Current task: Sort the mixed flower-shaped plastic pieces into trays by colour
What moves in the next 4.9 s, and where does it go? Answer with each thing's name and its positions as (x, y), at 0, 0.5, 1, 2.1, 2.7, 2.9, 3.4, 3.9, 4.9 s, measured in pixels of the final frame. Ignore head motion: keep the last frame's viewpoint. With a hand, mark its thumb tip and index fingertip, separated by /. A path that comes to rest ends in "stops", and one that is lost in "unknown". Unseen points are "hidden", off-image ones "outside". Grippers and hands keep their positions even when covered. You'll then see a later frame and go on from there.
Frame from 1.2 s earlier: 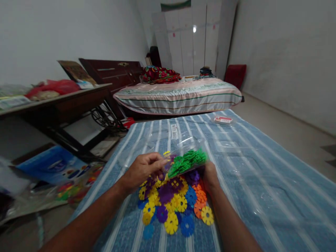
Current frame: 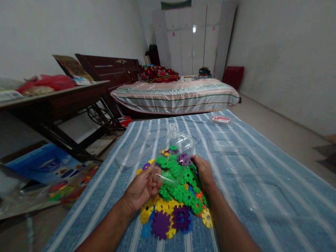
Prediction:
clear plastic tray: (175, 161) (215, 114) (205, 127) (199, 131) stops
pile of mixed-colour plastic flower pieces: (174, 196) (174, 196) (174, 196) (174, 196) (174, 196) (174, 196) (164, 195) (162, 200) (150, 218)
left hand: (158, 164)/(158, 173) (208, 120)/(206, 122) (204, 126)/(203, 125) (191, 135)/(194, 135) (179, 146)/(178, 143) (160, 174)/(158, 165) (168, 204)/(156, 177) (174, 187)/(164, 163) (151, 213)/(153, 184)
right hand: (195, 155)/(187, 159) (192, 155)/(186, 160) (190, 156)/(186, 159) (189, 158)/(186, 160) (189, 159)/(187, 160) (189, 160)/(187, 160) (181, 169)/(185, 159) (175, 166)/(180, 157) (181, 200)/(184, 175)

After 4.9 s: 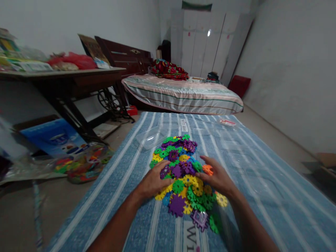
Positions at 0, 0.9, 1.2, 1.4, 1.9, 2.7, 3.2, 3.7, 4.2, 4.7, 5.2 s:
pile of mixed-colour plastic flower pieces: (185, 176) (183, 167) (182, 166) (182, 166) (180, 167) (178, 169) (181, 170) (183, 168) (182, 168) stops
left hand: (172, 182)/(171, 163) (181, 147)/(177, 143) (189, 144)/(180, 142) (192, 148)/(183, 148) (180, 139)/(181, 144) (170, 155)/(166, 151) (187, 142)/(185, 140) (180, 166)/(179, 152) (176, 194)/(177, 167) (179, 168)/(178, 152) (180, 162)/(182, 159)
right hand: (198, 175)/(199, 158) (195, 166)/(197, 153) (196, 164)/(200, 150) (192, 157)/(199, 144) (184, 147)/(187, 138) (177, 147)/(179, 143) (183, 151)/(184, 141) (199, 170)/(202, 151) (194, 189)/(191, 161) (182, 167)/(186, 146) (185, 155)/(187, 150)

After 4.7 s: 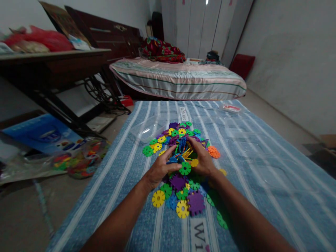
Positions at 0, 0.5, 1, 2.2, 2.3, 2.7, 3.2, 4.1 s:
pile of mixed-colour plastic flower pieces: (182, 165) (183, 166) (185, 165) (182, 159) (182, 159) (182, 159) (183, 157) (181, 162)
left hand: (182, 165)/(178, 145) (182, 157)/(183, 152) (182, 187)/(184, 173) (175, 181)/(175, 163) (175, 181)/(175, 164) (175, 182)/(175, 164) (177, 179)/(176, 162) (160, 143)/(157, 145)
right hand: (184, 162)/(188, 138) (187, 148)/(189, 142) (204, 149)/(204, 140) (198, 181)/(199, 163) (199, 173)/(197, 160) (202, 172)/(202, 160) (207, 175)/(207, 166) (205, 178)/(204, 172)

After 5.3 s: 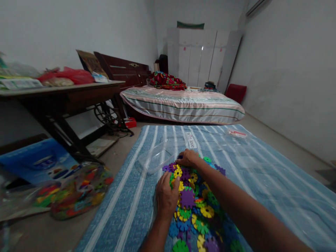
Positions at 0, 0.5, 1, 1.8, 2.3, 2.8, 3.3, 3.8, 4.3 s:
pile of mixed-colour plastic flower pieces: (193, 200) (198, 210) (206, 213) (216, 213) stops
green plastic flower piece: hidden hidden hidden hidden (259, 250) (263, 245) (305, 231) outside outside
left hand: (177, 178)/(172, 173) (181, 179)/(178, 173) (185, 181)/(182, 176) stops
right hand: (174, 162)/(179, 158) (185, 167)/(192, 170) (210, 192)/(208, 181) (237, 247)/(238, 216) (249, 233)/(246, 215) (256, 232)/(248, 224) (300, 226)/(290, 224) (269, 248)/(265, 247) outside/(253, 245)

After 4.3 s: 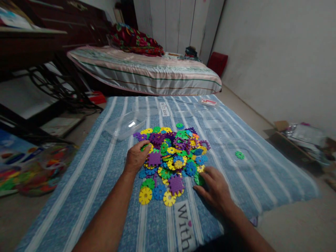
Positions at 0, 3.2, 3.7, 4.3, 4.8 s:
green plastic flower piece: (198, 179) (242, 154) stops

